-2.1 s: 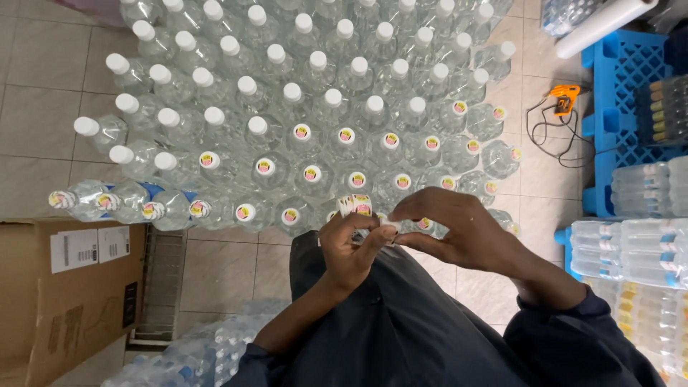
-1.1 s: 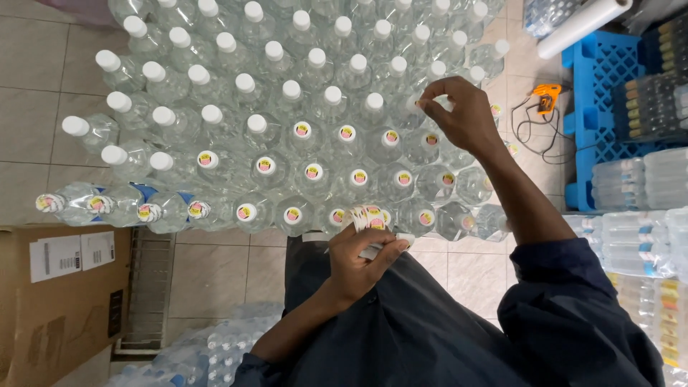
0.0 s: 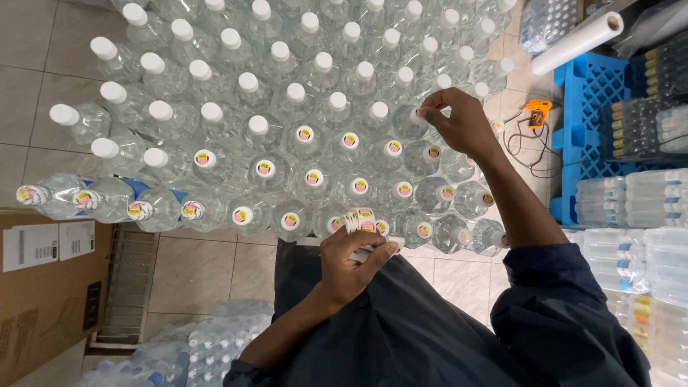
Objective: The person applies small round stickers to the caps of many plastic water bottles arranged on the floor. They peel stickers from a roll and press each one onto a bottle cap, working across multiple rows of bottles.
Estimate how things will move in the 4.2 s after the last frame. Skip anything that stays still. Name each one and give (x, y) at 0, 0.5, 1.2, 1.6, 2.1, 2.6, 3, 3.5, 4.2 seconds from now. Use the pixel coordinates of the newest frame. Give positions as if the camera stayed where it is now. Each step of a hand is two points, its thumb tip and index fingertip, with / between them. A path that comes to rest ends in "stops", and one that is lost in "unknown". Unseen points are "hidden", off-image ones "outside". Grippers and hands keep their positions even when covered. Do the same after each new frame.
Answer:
roll of round stickers: (360, 220) (363, 219) (338, 213) (338, 217) (335, 218) (324, 218) (323, 216) (315, 220) (140, 212)
round pink and yellow sticker: hidden hidden (378, 230) (375, 234) (387, 150) (376, 108) stops
left hand: (397, 243)/(387, 245) (399, 241)/(388, 244) (370, 227)/(362, 237) (372, 239)/(370, 226) (368, 236)/(363, 235) (361, 235)/(354, 233) (362, 233)/(354, 232) (344, 242)/(338, 241) (148, 219)/(161, 237)
right hand: (423, 111)/(424, 109) (421, 111)/(425, 92) (381, 246)/(372, 226) (385, 235)/(377, 228) (393, 150)/(390, 144) (381, 104)/(380, 103) (379, 108)/(380, 92) (394, 117)/(387, 108) (335, 351)/(344, 338)

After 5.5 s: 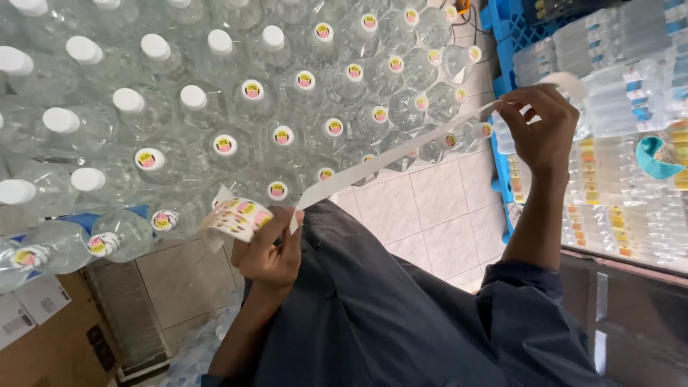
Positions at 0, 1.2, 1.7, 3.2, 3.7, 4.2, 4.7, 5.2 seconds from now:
roll of round stickers: (239, 218) (379, 237) (365, 229) (331, 231) (275, 243) (273, 243) (271, 227) (312, 216)
round pink and yellow sticker: hidden hidden hidden (362, 227) (321, 251) (319, 253) (322, 236) (355, 231)
left hand: (294, 213)/(289, 212) (410, 246)/(400, 225) (352, 254)/(348, 237) (370, 243)/(359, 230) (314, 260)/(311, 250) (309, 259)/(313, 254) (318, 236)/(313, 227) (353, 233)/(347, 229)
right hand: (500, 101)/(501, 104) (405, 220)/(378, 227) (385, 221)/(385, 217) (365, 223)/(368, 213) (322, 257)/(318, 242) (325, 254)/(317, 245) (323, 245)/(318, 228) (361, 233)/(350, 227)

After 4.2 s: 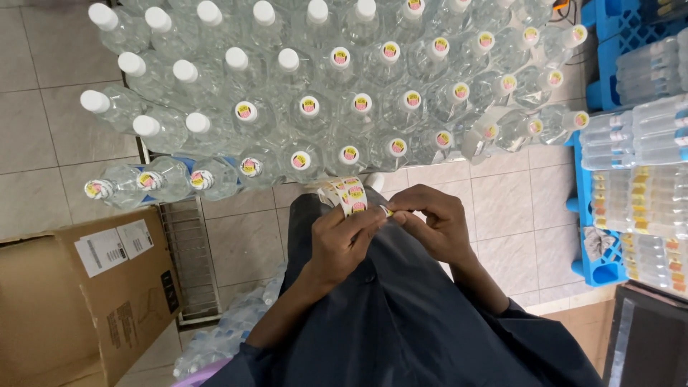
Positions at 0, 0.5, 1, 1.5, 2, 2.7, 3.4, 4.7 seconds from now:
roll of round stickers: (348, 197) (348, 181) (387, 177) (564, 113) (677, 27) outside outside outside
round pink and yellow sticker: (389, 213) (395, 197) (428, 197) (602, 140) outside outside outside outside
left hand: (379, 217)/(384, 213) (391, 196)/(388, 186) (425, 199)/(420, 194) (607, 140)/(596, 136) outside outside outside outside
right hand: (396, 214)/(389, 205) (395, 205)/(392, 189) (435, 198)/(425, 192) (608, 143)/(593, 140) outside outside outside outside

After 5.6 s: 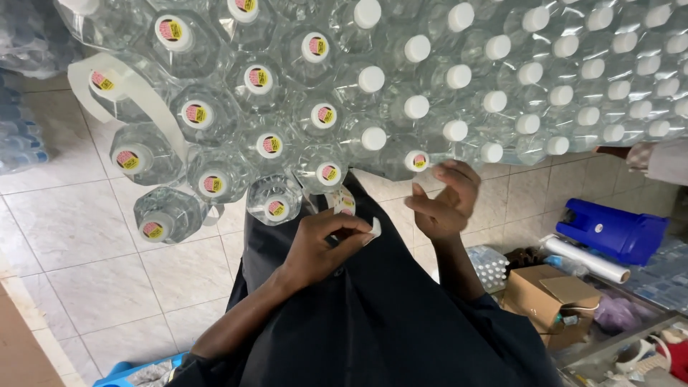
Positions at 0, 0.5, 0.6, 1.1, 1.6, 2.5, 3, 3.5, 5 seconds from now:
roll of round stickers: (342, 202) (367, 184) (376, 186) (390, 189) (393, 189) (379, 194) (380, 196) (356, 181) (345, 186)
round pink and yellow sticker: hidden (403, 222) (412, 220) (441, 213) (474, 156) (420, 108) stops
left hand: (371, 235)/(370, 227) (406, 231)/(397, 197) (411, 225)/(407, 192) (438, 215)/(433, 207) (441, 225)/(425, 218) (414, 243)/(398, 234) (417, 245)/(401, 237) (405, 218)/(386, 199) (381, 212)/(372, 211)
right hand: (411, 185)/(406, 200) (408, 224)/(412, 208) (419, 221)/(418, 208) (441, 210)/(437, 201) (469, 157)/(464, 151) (419, 103)/(426, 101) (439, 84)/(436, 63) (404, 212)/(399, 192) (390, 198)/(390, 191)

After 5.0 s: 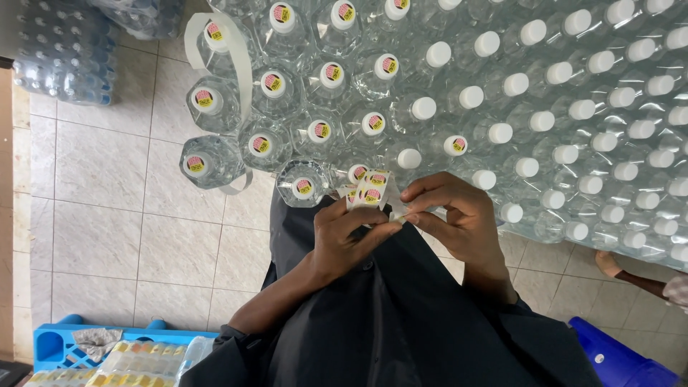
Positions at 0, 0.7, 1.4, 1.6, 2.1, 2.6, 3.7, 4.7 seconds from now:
roll of round stickers: (369, 190) (381, 211) (377, 206) (371, 192) (368, 183) (372, 184) (379, 192) (378, 183)
round pink and yellow sticker: (401, 218) (411, 162) stops
round pink and yellow sticker: hidden hidden hidden hidden (407, 220) (405, 211) (425, 111) (432, 112)
left hand: (393, 226)/(385, 221) (401, 254)/(391, 249) (402, 245)/(391, 242) (396, 220)/(386, 219) (404, 232)/(389, 189) (401, 213)/(397, 205) (405, 227)/(393, 221) (407, 218)/(395, 211)
right hand: (406, 213)/(409, 206) (416, 160)/(417, 157) (428, 136)/(424, 143) (430, 192)/(424, 175) (418, 217)/(411, 207) (414, 208)/(413, 201) (430, 104)/(433, 109) (411, 218)/(413, 204)

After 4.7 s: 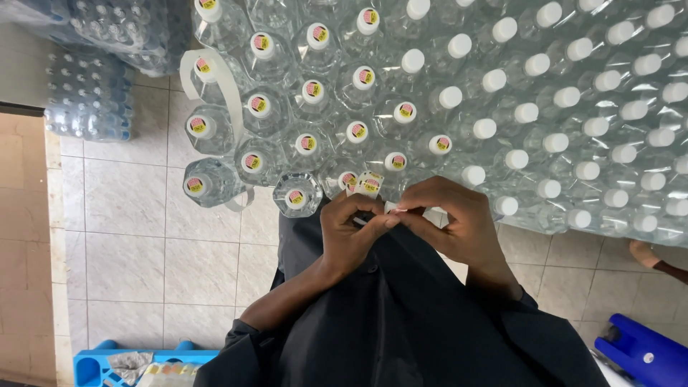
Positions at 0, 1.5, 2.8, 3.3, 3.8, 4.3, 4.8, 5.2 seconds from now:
roll of round stickers: (365, 186) (380, 200) (378, 185) (378, 180) (388, 189) (388, 190) (389, 189) (385, 181)
round pink and yellow sticker: (397, 212) (453, 98) stops
round pink and yellow sticker: hidden hidden (407, 211) (416, 203) (488, 144) (484, 131) (482, 130) (489, 132)
left hand: (396, 217)/(385, 211) (409, 232)/(398, 225) (409, 217)/(396, 210) (413, 204)/(413, 194) (425, 221)/(411, 214) (423, 225)/(409, 219) (424, 223)/(409, 219) (421, 211)/(403, 216)
right hand: (396, 216)/(396, 202) (458, 98)/(457, 95) (419, 212)/(414, 201) (423, 203)/(419, 195) (500, 146)/(498, 147) (491, 131)/(492, 133) (489, 120)/(500, 111) (510, 142)/(512, 125)

